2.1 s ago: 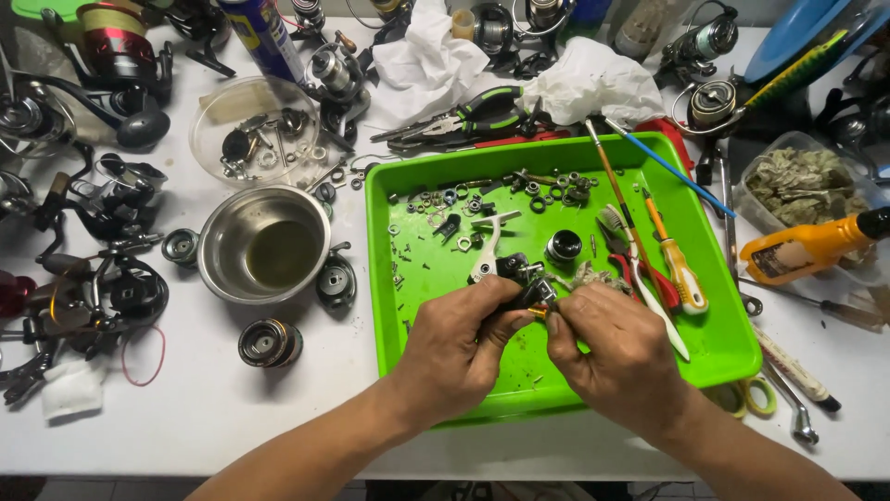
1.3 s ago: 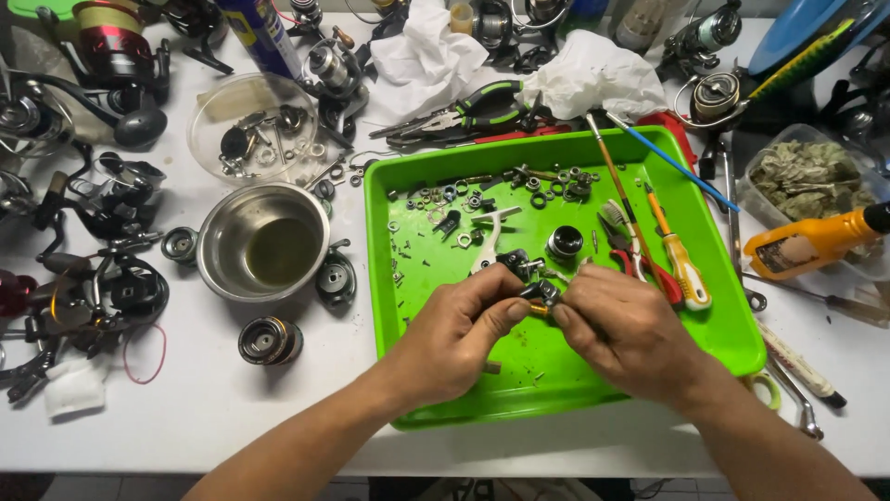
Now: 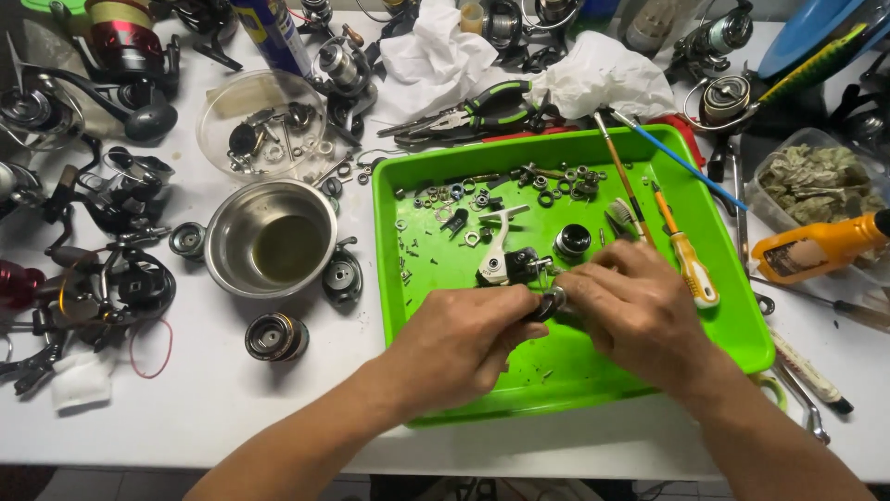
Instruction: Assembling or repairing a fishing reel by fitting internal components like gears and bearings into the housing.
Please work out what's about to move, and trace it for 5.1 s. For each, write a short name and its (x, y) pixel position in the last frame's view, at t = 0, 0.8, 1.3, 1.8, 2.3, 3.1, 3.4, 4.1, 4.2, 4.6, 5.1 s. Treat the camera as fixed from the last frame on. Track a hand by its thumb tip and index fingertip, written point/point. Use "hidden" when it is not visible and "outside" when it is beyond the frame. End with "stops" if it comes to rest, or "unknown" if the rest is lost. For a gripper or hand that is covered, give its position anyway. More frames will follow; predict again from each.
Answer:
left hand: (540, 329)/(532, 322) (529, 309)/(526, 312) (540, 319)/(520, 321) (545, 338)/(534, 329) (551, 346)/(527, 341) (532, 327)/(518, 331) (539, 320)/(517, 324) (535, 317)/(510, 319) (536, 321)/(507, 324) (533, 320)/(521, 323) (536, 326)/(524, 325)
right hand: (564, 289)/(562, 291) (548, 304)/(560, 326) (550, 312)/(563, 320) (559, 278)/(570, 282) (570, 296)/(562, 282) (568, 292)/(563, 291) (552, 316)/(568, 332) (545, 314)/(568, 327) (548, 305)/(563, 304) (553, 314)/(573, 328) (554, 314)/(562, 314)

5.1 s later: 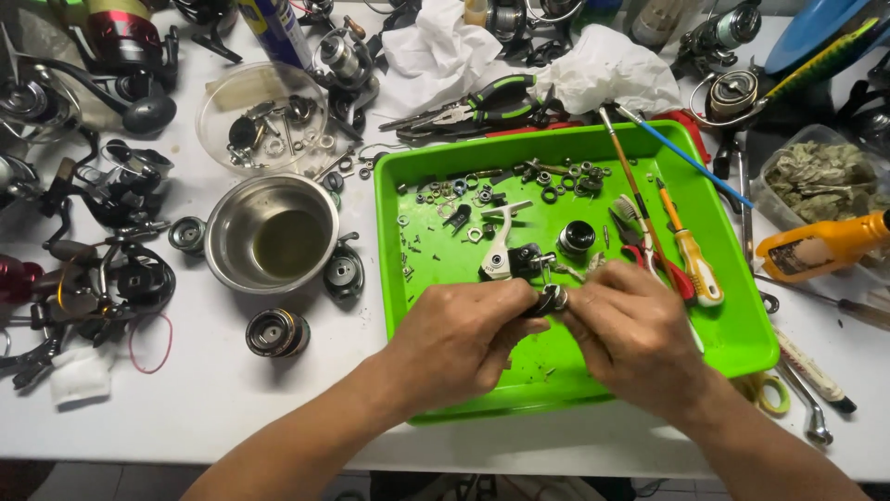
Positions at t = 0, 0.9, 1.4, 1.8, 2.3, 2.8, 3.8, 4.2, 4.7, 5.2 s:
black reel crank handle: (548, 301) (547, 318) (544, 309) (532, 315) (543, 315) (552, 314) (561, 312) stops
left hand: (539, 323)/(527, 321) (547, 345)/(514, 339) (535, 330)/(516, 335) (538, 339)/(504, 339) (548, 339)/(517, 337) (554, 342)/(520, 343) (558, 343)/(529, 340) (542, 328)/(531, 332) (544, 329)/(531, 332) (550, 328)/(524, 334)
right hand: (557, 311)/(565, 311) (567, 302)/(561, 299) (550, 316)/(556, 328) (561, 292)/(546, 281) (569, 287)/(552, 275) (568, 296)/(564, 300) (571, 297)/(570, 302) (560, 321)/(560, 347) (562, 321)/(577, 351) (555, 316)/(566, 344)

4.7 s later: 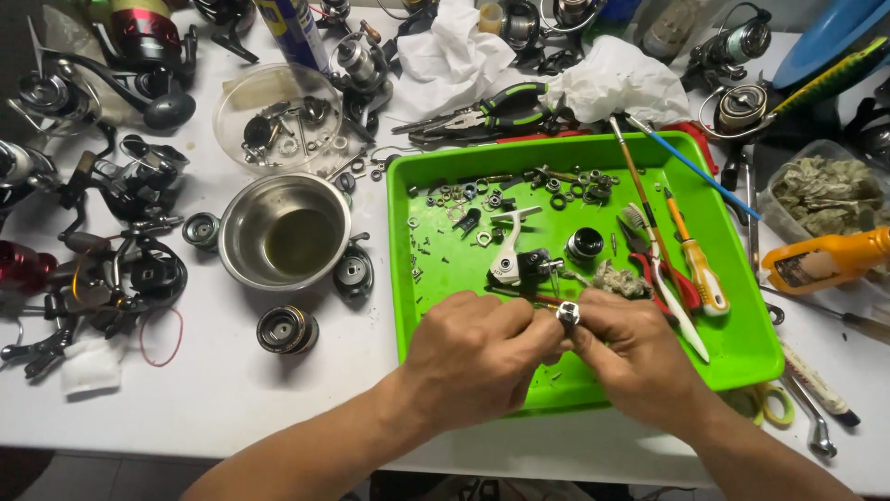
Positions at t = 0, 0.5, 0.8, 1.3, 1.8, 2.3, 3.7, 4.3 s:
black reel crank handle: (566, 316) (565, 312) (557, 330) (566, 327) (570, 331) (566, 330) (438, 182) (432, 188)
crumpled stained white tissue: (619, 82) (619, 82) (619, 82) (619, 82) (619, 82) (619, 82) (619, 82) (588, 85)
left hand: (553, 333)/(540, 336) (560, 332)/(534, 337) (563, 354)/(535, 348) (568, 355)/(538, 350) (570, 357)/(535, 352) (565, 355)/(535, 348) (438, 209)/(466, 200) (450, 205)/(456, 200)
right hand: (569, 327)/(583, 356) (562, 322)/(573, 349) (578, 296)/(566, 291) (576, 300)/(564, 290) (572, 300)/(568, 296) (574, 302)/(559, 294) (678, 228)/(687, 190) (598, 103)/(623, 79)

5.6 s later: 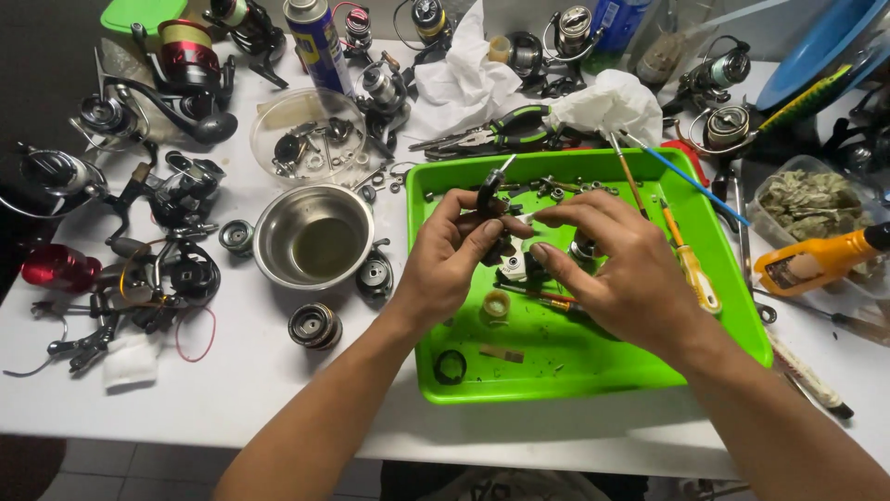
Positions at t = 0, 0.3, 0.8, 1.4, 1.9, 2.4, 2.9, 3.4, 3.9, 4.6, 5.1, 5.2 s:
black reel crank handle: (488, 198) (525, 225) (574, 199) (559, 239) (600, 228) (583, 255) (583, 271) (595, 271) (605, 259) (579, 238) (578, 247) (550, 260)
white and black reel body: (520, 263) (520, 263) (520, 263) (526, 259) (538, 258) (519, 223) (530, 223) (552, 244) (560, 233) (528, 222) (536, 230) (523, 220)
left hand: (498, 224)/(500, 213) (525, 255)/(530, 246) (509, 256)/(504, 231) (519, 243)/(511, 249) (525, 215)/(564, 219) (507, 213)/(515, 166) (530, 239)/(540, 175) (540, 268)/(575, 210) (558, 266)/(581, 215) (505, 250)/(509, 301) (523, 262)/(523, 312) (517, 254)/(520, 304)
right hand: (537, 251)/(539, 216) (519, 245)/(521, 224) (574, 213)/(575, 212) (548, 263)/(557, 241) (571, 268)/(577, 217) (584, 279)/(597, 254) (601, 275)/(612, 244) (612, 272)/(627, 229) (630, 247)/(645, 219) (590, 233)/(601, 224) (588, 254)/(587, 247) (561, 292)/(560, 285)

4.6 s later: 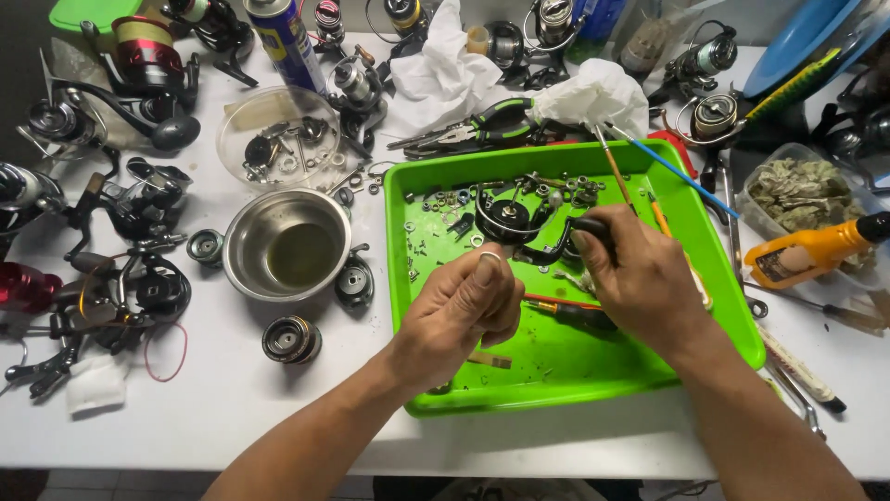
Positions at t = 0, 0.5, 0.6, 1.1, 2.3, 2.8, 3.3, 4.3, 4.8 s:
black reel crank handle: (565, 242) (564, 251) (535, 266) (544, 269) (566, 242) (538, 284) (536, 267) (559, 274) (538, 278)
left hand: (483, 263)/(490, 317) (503, 275)/(505, 328) (496, 267)/(501, 319) (506, 274)/(493, 309) (492, 270)/(479, 308) (491, 268)/(476, 304) (490, 270)/(477, 307) (496, 280)/(487, 316) (497, 276)/(488, 314)
right hand: (576, 237)/(587, 226) (574, 259)/(573, 251) (547, 299)/(546, 291) (567, 304)/(568, 284) (588, 261)/(591, 255) (569, 322)/(585, 315) (560, 305)/(579, 294) (598, 290)/(596, 287) (562, 323)/(572, 311)

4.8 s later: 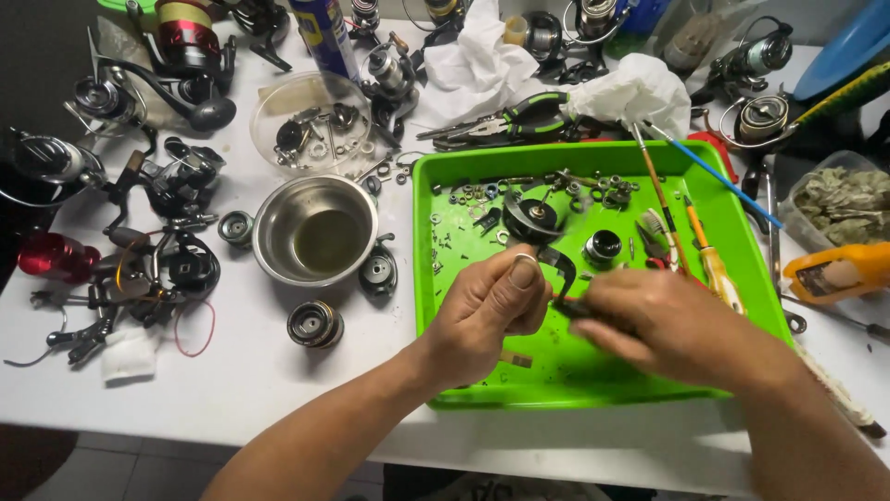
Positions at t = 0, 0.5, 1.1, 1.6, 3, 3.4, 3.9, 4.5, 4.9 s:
black reel crank handle: (566, 280) (590, 254) (582, 262) (607, 250) (581, 270) (587, 274) (584, 281) (588, 247) (588, 269)
left hand: (531, 277)/(518, 314) (533, 284)/(520, 320) (530, 285)/(517, 318) (536, 291)/(531, 333) (538, 292)/(530, 333) (535, 291)/(532, 333) (533, 291)/(528, 330) (516, 281)/(505, 316) (523, 284)/(508, 319)
right hand: (589, 328)/(600, 315) (614, 285)/(616, 270) (603, 293)/(612, 282) (630, 282)/(624, 269) (600, 313)/(606, 299) (624, 306)/(628, 294) (628, 301)/(632, 290) (799, 217)/(709, 280) (763, 233)/(695, 290)

